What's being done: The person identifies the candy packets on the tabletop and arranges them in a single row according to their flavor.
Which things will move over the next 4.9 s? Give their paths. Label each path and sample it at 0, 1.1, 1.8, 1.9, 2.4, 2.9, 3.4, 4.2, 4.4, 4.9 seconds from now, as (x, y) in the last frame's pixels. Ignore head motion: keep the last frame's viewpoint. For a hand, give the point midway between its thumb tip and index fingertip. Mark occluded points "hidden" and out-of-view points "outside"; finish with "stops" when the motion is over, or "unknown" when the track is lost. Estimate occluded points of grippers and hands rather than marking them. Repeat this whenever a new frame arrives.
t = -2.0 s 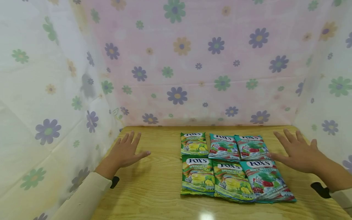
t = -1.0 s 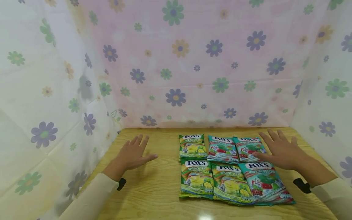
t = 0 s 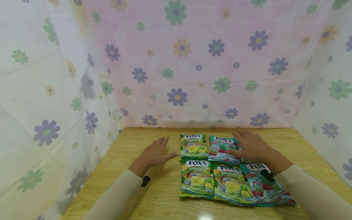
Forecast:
green and yellow Fox's candy packet: (194, 147) (194, 147) (193, 147) (193, 147) (193, 146) (189, 142) (181, 139) (169, 136) (165, 136) (156, 137)
left hand: (169, 145) (178, 142) (180, 146) (179, 146) (180, 146) (176, 140) (168, 137) (155, 134) (151, 133) (142, 134)
right hand: (225, 141) (206, 145) (200, 150) (200, 150) (200, 149) (198, 144) (189, 143) (175, 137) (172, 137) (164, 138)

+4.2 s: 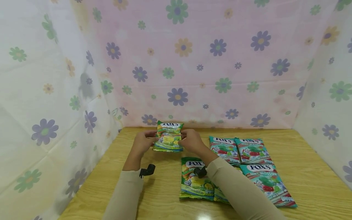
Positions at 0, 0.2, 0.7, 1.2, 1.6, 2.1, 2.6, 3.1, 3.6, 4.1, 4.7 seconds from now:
green and yellow Fox's candy packet: (169, 136) (165, 136) (157, 137) (148, 141) (144, 144) (142, 146) stops
left hand: (155, 134) (151, 133) (142, 134) (134, 137) (129, 141) (128, 143) (128, 144) (128, 144) (127, 144) (130, 139) (146, 133)
right hand: (175, 137) (172, 137) (164, 138) (156, 143) (150, 148) (146, 151) (146, 152) (143, 155) (145, 153) (149, 153) (165, 153)

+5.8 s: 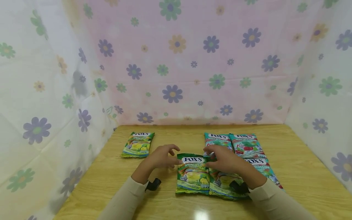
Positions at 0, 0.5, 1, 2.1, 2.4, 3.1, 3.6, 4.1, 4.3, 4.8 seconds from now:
green and yellow Fox's candy packet: (193, 174) (193, 173) (193, 174) (192, 172) (192, 172) (190, 169) (189, 165) (186, 158) (185, 153) (180, 146)
left hand: (178, 156) (176, 166) (176, 170) (174, 170) (175, 170) (174, 166) (174, 162) (172, 155) (170, 151) (165, 145)
right hand: (200, 157) (201, 165) (201, 170) (199, 167) (199, 167) (199, 164) (198, 159) (195, 152) (193, 148) (188, 142)

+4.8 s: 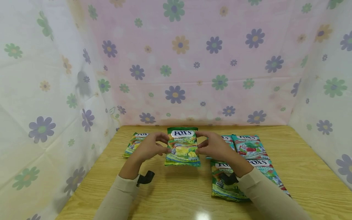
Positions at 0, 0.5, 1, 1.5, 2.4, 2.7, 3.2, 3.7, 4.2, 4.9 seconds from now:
green and yellow Fox's candy packet: (183, 146) (178, 142) (174, 138) (170, 137) (166, 143) (165, 144) (163, 143) (159, 142) stops
left hand: (167, 145) (163, 141) (159, 137) (155, 136) (152, 142) (151, 143) (150, 143) (146, 143) stops
right hand: (191, 142) (187, 137) (182, 134) (177, 133) (174, 139) (173, 140) (169, 142) (165, 144) (164, 146) (165, 147)

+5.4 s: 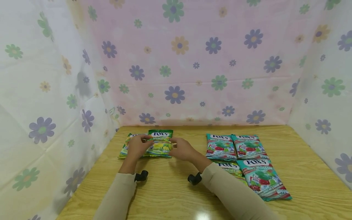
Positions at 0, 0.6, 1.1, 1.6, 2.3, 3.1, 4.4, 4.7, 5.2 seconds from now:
green and yellow Fox's candy packet: (232, 174) (232, 174) (232, 174) (232, 174) (232, 174) (230, 180) (225, 179) stops
left hand: (149, 139) (163, 140) (179, 147) (195, 157) (203, 171) (204, 173) (204, 175) stops
right hand: (165, 145) (176, 147) (197, 152) (218, 157) (229, 171) (224, 174) (220, 170) stops

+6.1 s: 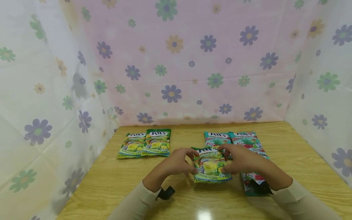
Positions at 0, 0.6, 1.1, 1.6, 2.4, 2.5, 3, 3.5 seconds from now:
green and yellow Fox's candy packet: (211, 165) (205, 154) (196, 144) (190, 138) (184, 140) (184, 140) (182, 142) (179, 143)
left hand: (196, 164) (191, 154) (183, 144) (177, 137) (172, 137) (172, 137) (170, 140) (168, 141)
right hand: (214, 160) (209, 151) (201, 142) (195, 136) (189, 138) (189, 138) (187, 142) (185, 144)

